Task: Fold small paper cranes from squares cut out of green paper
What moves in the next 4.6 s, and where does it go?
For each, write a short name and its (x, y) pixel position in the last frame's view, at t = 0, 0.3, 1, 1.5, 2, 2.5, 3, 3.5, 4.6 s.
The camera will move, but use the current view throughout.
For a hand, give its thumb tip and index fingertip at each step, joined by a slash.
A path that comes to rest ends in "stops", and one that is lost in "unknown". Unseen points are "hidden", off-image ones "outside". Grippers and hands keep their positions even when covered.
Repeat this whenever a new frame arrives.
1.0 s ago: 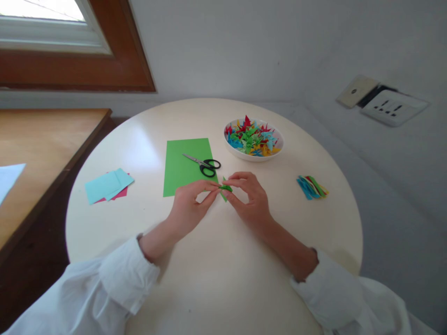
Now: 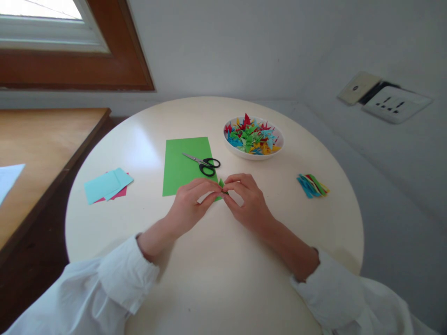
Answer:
left hand: (220, 193)/(223, 195) (218, 192)/(222, 194) (218, 191)/(219, 191) (219, 191)/(221, 191) (218, 188)/(216, 189) (217, 181)/(208, 183) (220, 182)/(212, 181) (223, 185)/(217, 183) (222, 185)/(217, 186)
right hand: (223, 192)/(221, 194) (224, 192)/(222, 194) (223, 192)/(221, 194) (224, 192)/(221, 193) (226, 189)/(222, 184) (226, 192)/(215, 181) (225, 190)/(220, 186) (231, 189)/(223, 187) (226, 189)/(226, 187)

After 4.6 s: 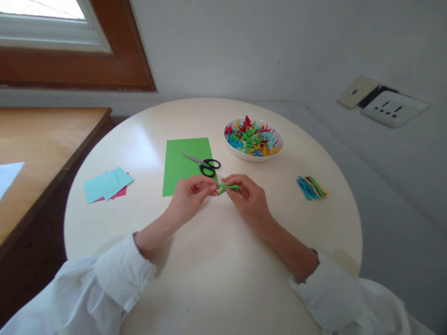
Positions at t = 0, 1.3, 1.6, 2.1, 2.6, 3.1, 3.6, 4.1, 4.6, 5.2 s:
small green paper crane: (225, 188) (225, 192) (225, 195) (224, 195) (223, 194) (223, 194) (223, 194) (224, 194) (228, 196) (231, 196)
left hand: (222, 186)/(217, 187) (224, 191)/(218, 192) (224, 195)/(218, 196) (223, 196)/(217, 197) (222, 195)/(214, 192) (223, 192)/(214, 191) (224, 193)/(213, 191) (224, 193)/(214, 191) (227, 194)/(217, 191) (229, 194)/(219, 194)
right hand: (226, 190)/(226, 187) (224, 191)/(225, 193) stops

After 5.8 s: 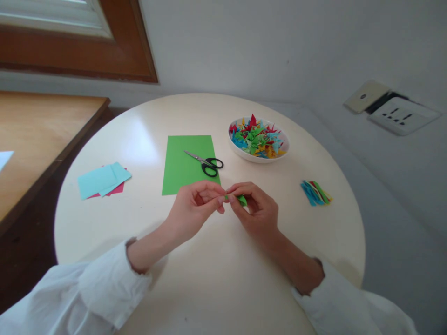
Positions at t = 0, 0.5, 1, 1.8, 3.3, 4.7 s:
small green paper crane: (236, 199) (229, 194) (224, 194) (215, 193) (217, 198) (216, 198)
left hand: (231, 199)/(226, 195) (229, 195)/(218, 191) (221, 196)/(215, 191) (222, 196)/(224, 190) (221, 195)/(217, 201) (222, 196)/(216, 199)
right hand: (230, 198)/(230, 199) (230, 193)/(228, 195) (224, 195)/(221, 196) (229, 195)/(223, 196) (225, 199)/(228, 202) (224, 198)/(227, 202)

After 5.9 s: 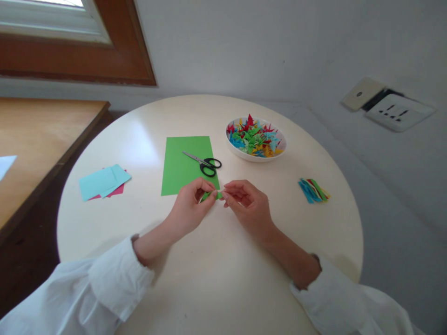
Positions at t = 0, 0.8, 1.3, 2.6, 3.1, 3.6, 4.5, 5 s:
left hand: (218, 192)/(212, 195) (221, 193)/(213, 196) (218, 195)/(214, 195) (216, 200)/(224, 180) (220, 199)/(225, 186) (221, 197)/(223, 192) (222, 197)/(217, 193) (222, 197)/(215, 196)

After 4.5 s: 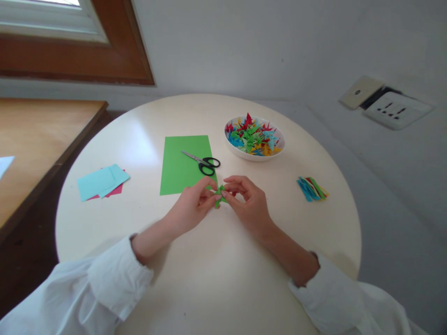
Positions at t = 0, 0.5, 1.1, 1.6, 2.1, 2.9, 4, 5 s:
left hand: (221, 196)/(216, 192) (221, 196)/(214, 196) (219, 195)/(212, 195) (208, 196)/(212, 191) (219, 196)/(220, 190) (221, 186)/(215, 183) (219, 187)/(216, 191) (221, 188)/(218, 200)
right hand: (222, 192)/(223, 183) (224, 192)/(222, 184) (221, 192)/(221, 185) (227, 188)/(224, 190) (224, 193)/(219, 196) (222, 192)/(222, 189) (224, 190)/(222, 193) (219, 196)/(226, 186)

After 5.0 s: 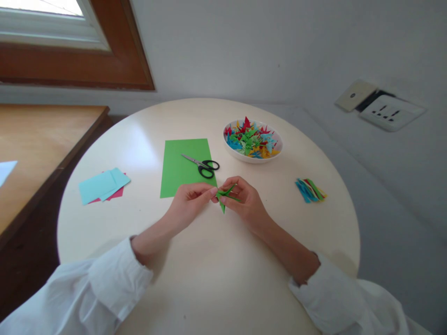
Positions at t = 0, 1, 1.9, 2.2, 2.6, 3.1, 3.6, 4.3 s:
left hand: (220, 190)/(218, 202) (218, 190)/(216, 194) (220, 193)/(215, 198) (221, 194)/(216, 199) (222, 194)/(215, 195) stops
right hand: (218, 198)/(225, 188) (221, 195)/(223, 196) (223, 194)/(224, 197) stops

